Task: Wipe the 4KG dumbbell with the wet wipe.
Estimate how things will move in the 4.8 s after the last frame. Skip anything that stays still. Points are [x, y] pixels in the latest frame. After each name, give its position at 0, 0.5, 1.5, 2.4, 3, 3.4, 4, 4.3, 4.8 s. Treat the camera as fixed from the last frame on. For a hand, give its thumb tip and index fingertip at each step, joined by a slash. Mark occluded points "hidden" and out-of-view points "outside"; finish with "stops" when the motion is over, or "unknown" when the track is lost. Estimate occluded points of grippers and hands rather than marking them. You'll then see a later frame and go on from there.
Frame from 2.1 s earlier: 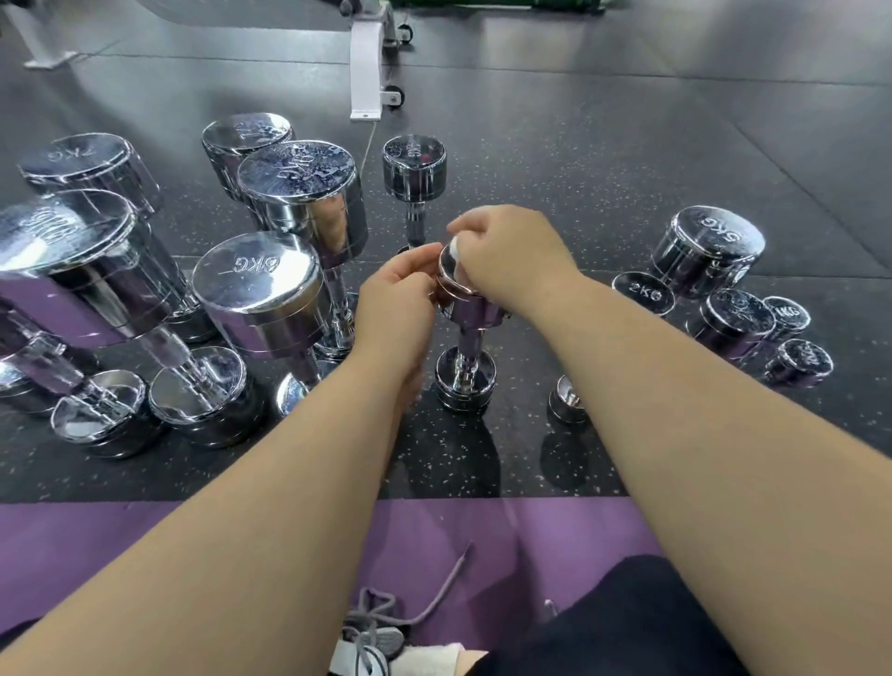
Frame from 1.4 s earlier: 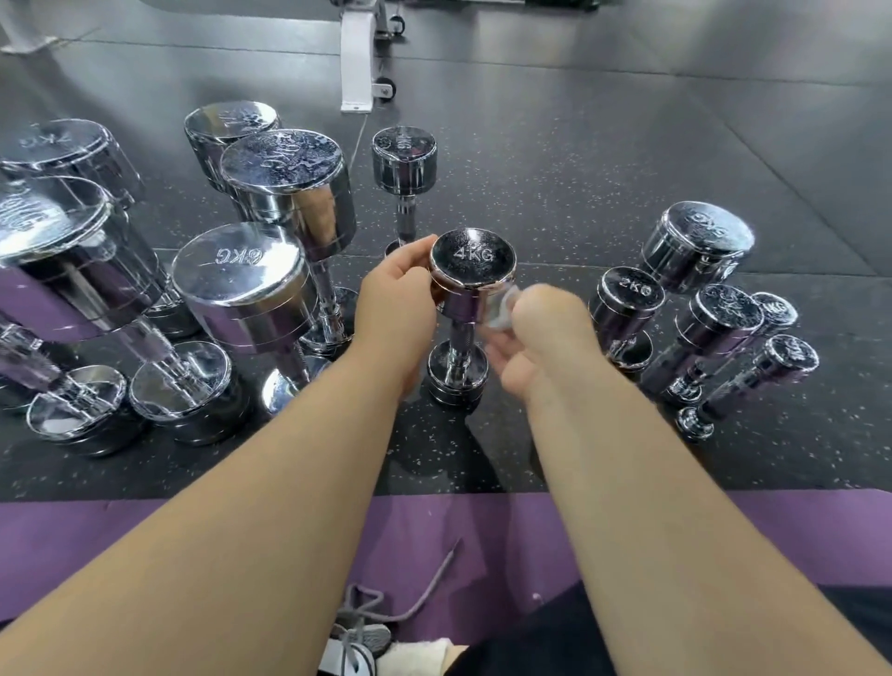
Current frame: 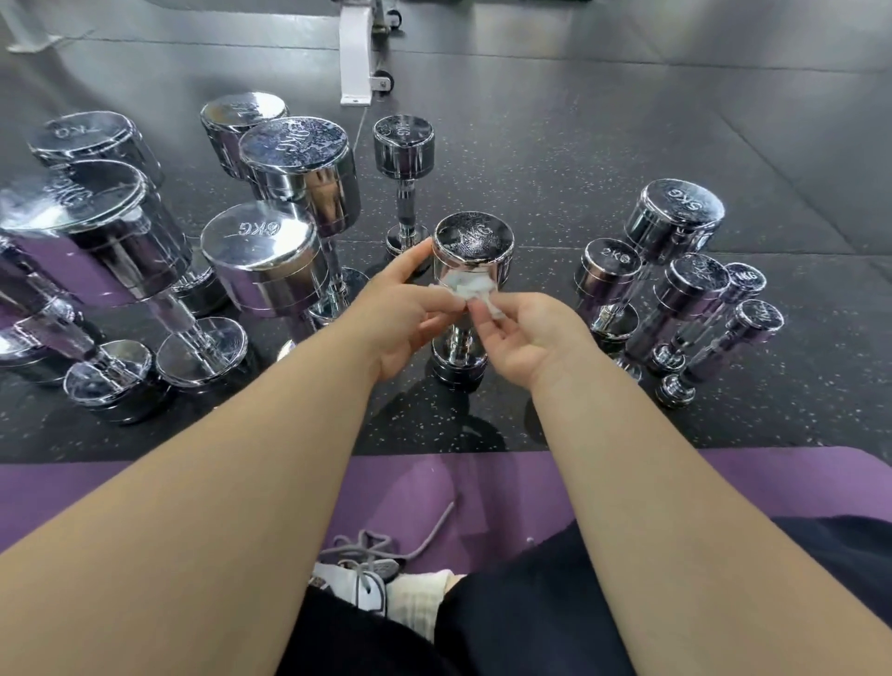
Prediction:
chrome 4KG dumbbell: [466, 304] [467, 297] [468, 287] [467, 289] [467, 288] [475, 280] [469, 296] stops
white wet wipe: [471, 287] [464, 272] [437, 255] [426, 243] [432, 231] [465, 286] [470, 283] [492, 242] [511, 272]
left hand: [471, 313]/[447, 247] [433, 252]/[444, 249] [439, 282]/[456, 282] [448, 255]/[461, 251] [441, 248]/[457, 243] [481, 317]/[485, 297] [471, 290]/[454, 276] [440, 268]/[438, 260] [442, 306]/[444, 264]
right hand: [476, 298]/[468, 290] [477, 280]/[494, 263] [498, 233]/[496, 240] [496, 235]/[485, 241] [496, 230]/[480, 234] [507, 259]/[484, 272] [482, 304]/[494, 281] [503, 238]/[504, 212] [505, 276]/[498, 264]

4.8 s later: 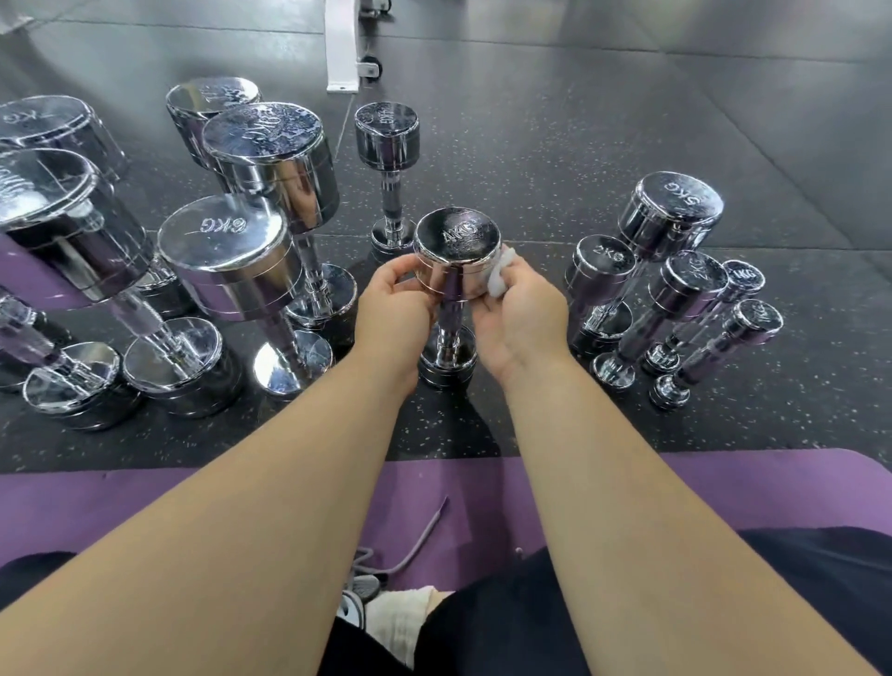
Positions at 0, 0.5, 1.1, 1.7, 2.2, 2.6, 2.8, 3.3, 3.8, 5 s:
white wet wipe: [499, 272] [455, 326] [451, 309] [448, 312] [445, 314] [448, 304] [450, 328] [447, 310] [443, 350] [425, 342]
left hand: [427, 307]/[429, 262] [432, 338]/[453, 302] [432, 277]/[430, 270] [453, 296]/[450, 321] [457, 320]/[460, 310] [451, 320]/[454, 299] [466, 343]/[469, 324] [457, 332]/[465, 306] [441, 351]/[435, 360] [418, 348]/[415, 370]
right hand: [493, 275]/[485, 263] [442, 342]/[427, 301] [449, 312]/[457, 287] [464, 302]/[457, 291] [456, 316]/[456, 302] [459, 322]/[452, 295] [456, 346]/[442, 327] [461, 329]/[454, 308] [465, 352]/[458, 349] [428, 309]/[436, 316]

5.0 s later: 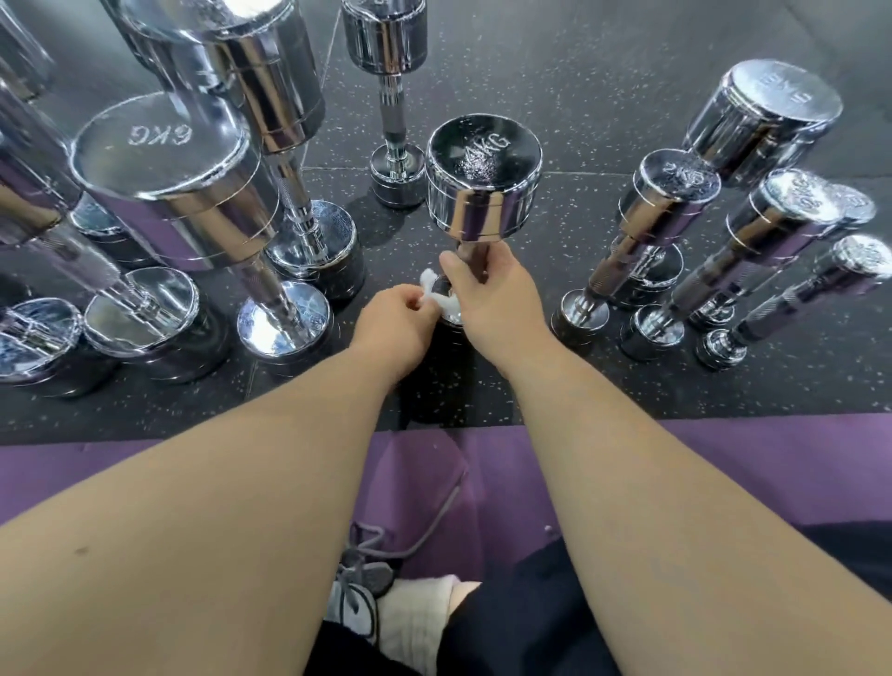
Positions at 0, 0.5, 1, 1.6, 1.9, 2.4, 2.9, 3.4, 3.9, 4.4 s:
chrome 4KG dumbbell: [475, 234] [465, 300] [463, 305] [475, 305] [479, 307] [476, 305] [450, 290] [468, 313] [486, 224] [514, 243]
white wet wipe: [438, 293] [468, 349] [464, 326] [398, 342] [431, 449] [437, 443] [396, 374] [407, 342] [436, 313] [424, 324]
left hand: [430, 301]/[427, 327] [439, 355]/[441, 361] [441, 299]/[409, 334] [399, 352]/[393, 371] [460, 424]/[422, 335] [406, 391]/[412, 378] [361, 336]/[388, 319] [415, 309]/[414, 320] [411, 245]/[432, 252] [413, 235]/[409, 251]
right hand: [441, 253]/[452, 261] [436, 249]/[444, 273] [464, 281]/[459, 280] [463, 369]/[447, 363] [485, 375]/[486, 364] [482, 368]/[478, 363] [447, 317]/[441, 320] [465, 286]/[466, 278] [460, 223]/[464, 213] [469, 227]/[470, 237]

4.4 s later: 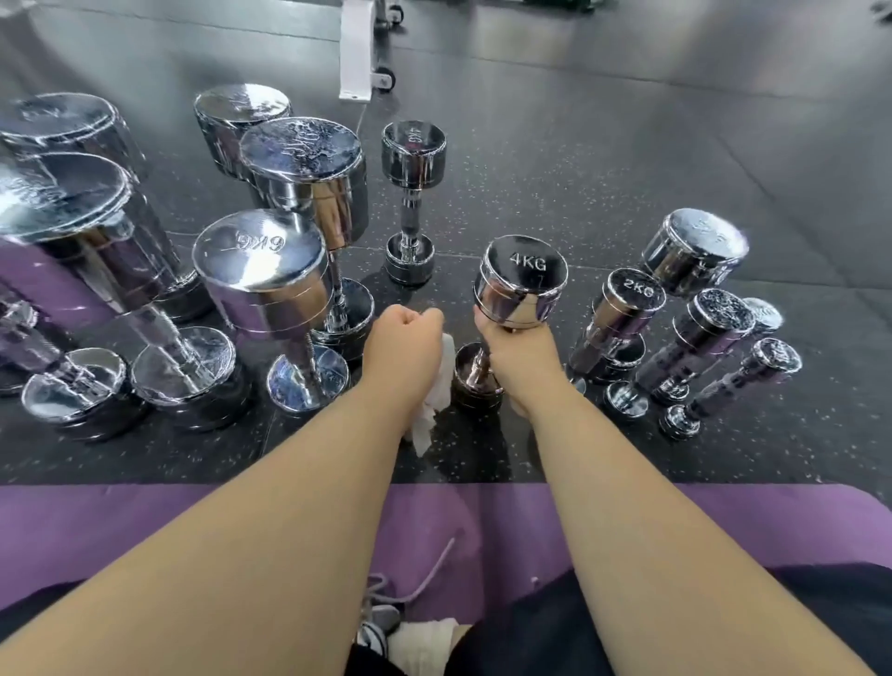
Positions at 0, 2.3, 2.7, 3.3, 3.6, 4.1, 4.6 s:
chrome 4KG dumbbell: [505, 321] [478, 349] [478, 349] [478, 349] [478, 349] [485, 302] [518, 253]
chrome 4KG dumbbell: [413, 195] hidden hidden [421, 394] [431, 382] [436, 390] [436, 390]
white wet wipe: [435, 390] hidden hidden [457, 355] [483, 341] [490, 351] [530, 257]

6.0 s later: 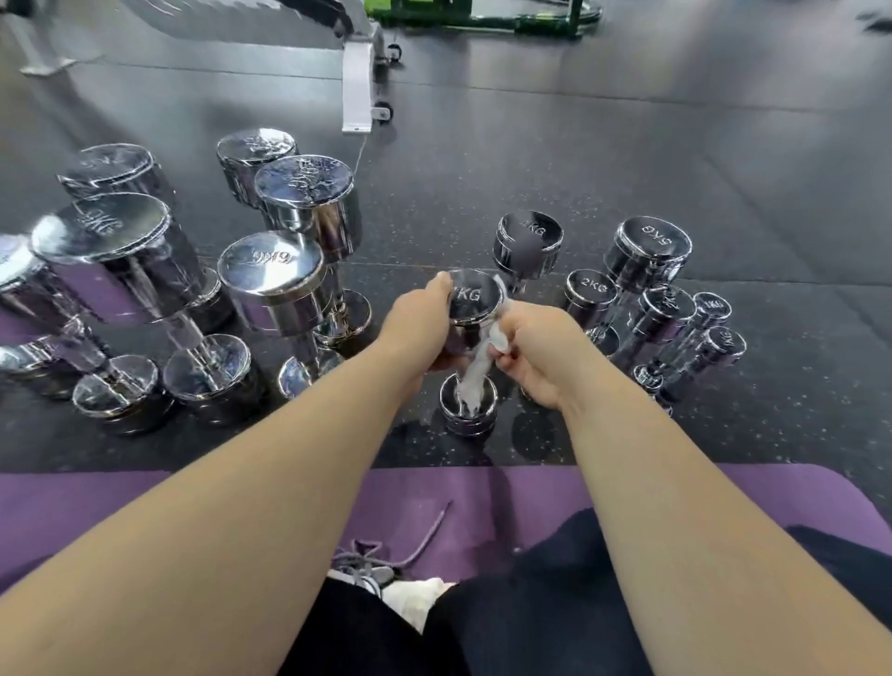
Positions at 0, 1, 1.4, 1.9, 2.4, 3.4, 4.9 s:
chrome 4KG dumbbell: [471, 348] [478, 392] [478, 392] [487, 383] [483, 383] [491, 353] [484, 344]
white wet wipe: [484, 357] [538, 297] [502, 296] [521, 307] [530, 333] [466, 339] [495, 279]
left hand: [452, 270]/[468, 307] [519, 314]/[520, 312] [483, 295]/[487, 302] [505, 294]/[515, 277] [529, 307]/[545, 313] [458, 330]/[458, 318] [459, 291]/[462, 269]
right hand: [503, 351]/[487, 313] [549, 314]/[586, 238] [512, 294]/[540, 243] [542, 289]/[522, 279] [557, 292]/[506, 291] [520, 315]/[512, 327] [509, 232]/[468, 266]

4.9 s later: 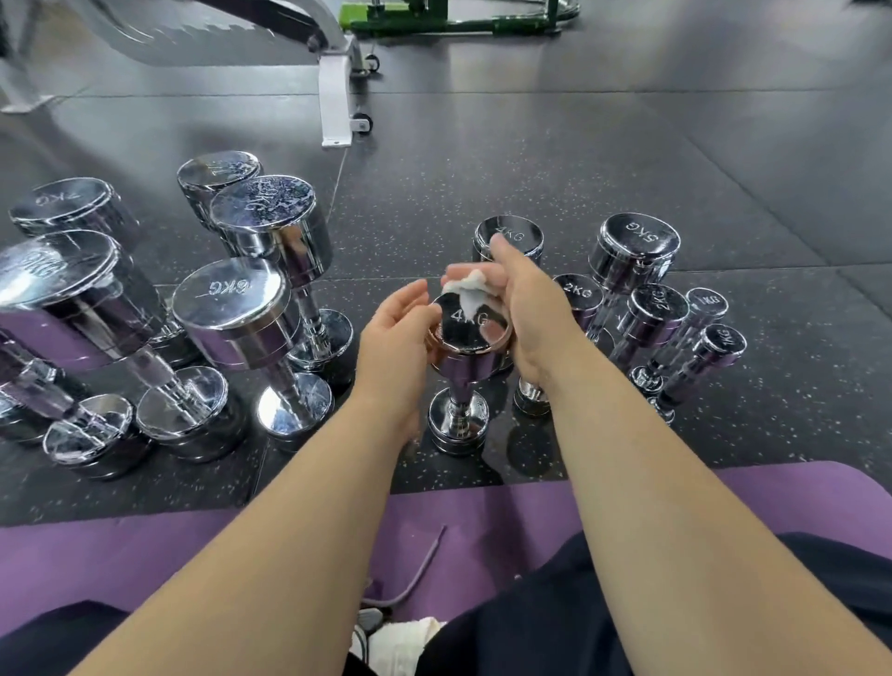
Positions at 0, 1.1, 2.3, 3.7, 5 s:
white wet wipe: [472, 291] hidden [444, 335] [474, 393] [420, 372]
left hand: [434, 307]/[437, 283] [431, 330]/[437, 322] [444, 342]/[435, 344] [447, 385]/[459, 369] [435, 321]/[444, 343]
right hand: [483, 240]/[443, 279] [493, 299]/[493, 315] [493, 346]/[492, 356] [496, 365]/[456, 369] [441, 377]/[441, 385]

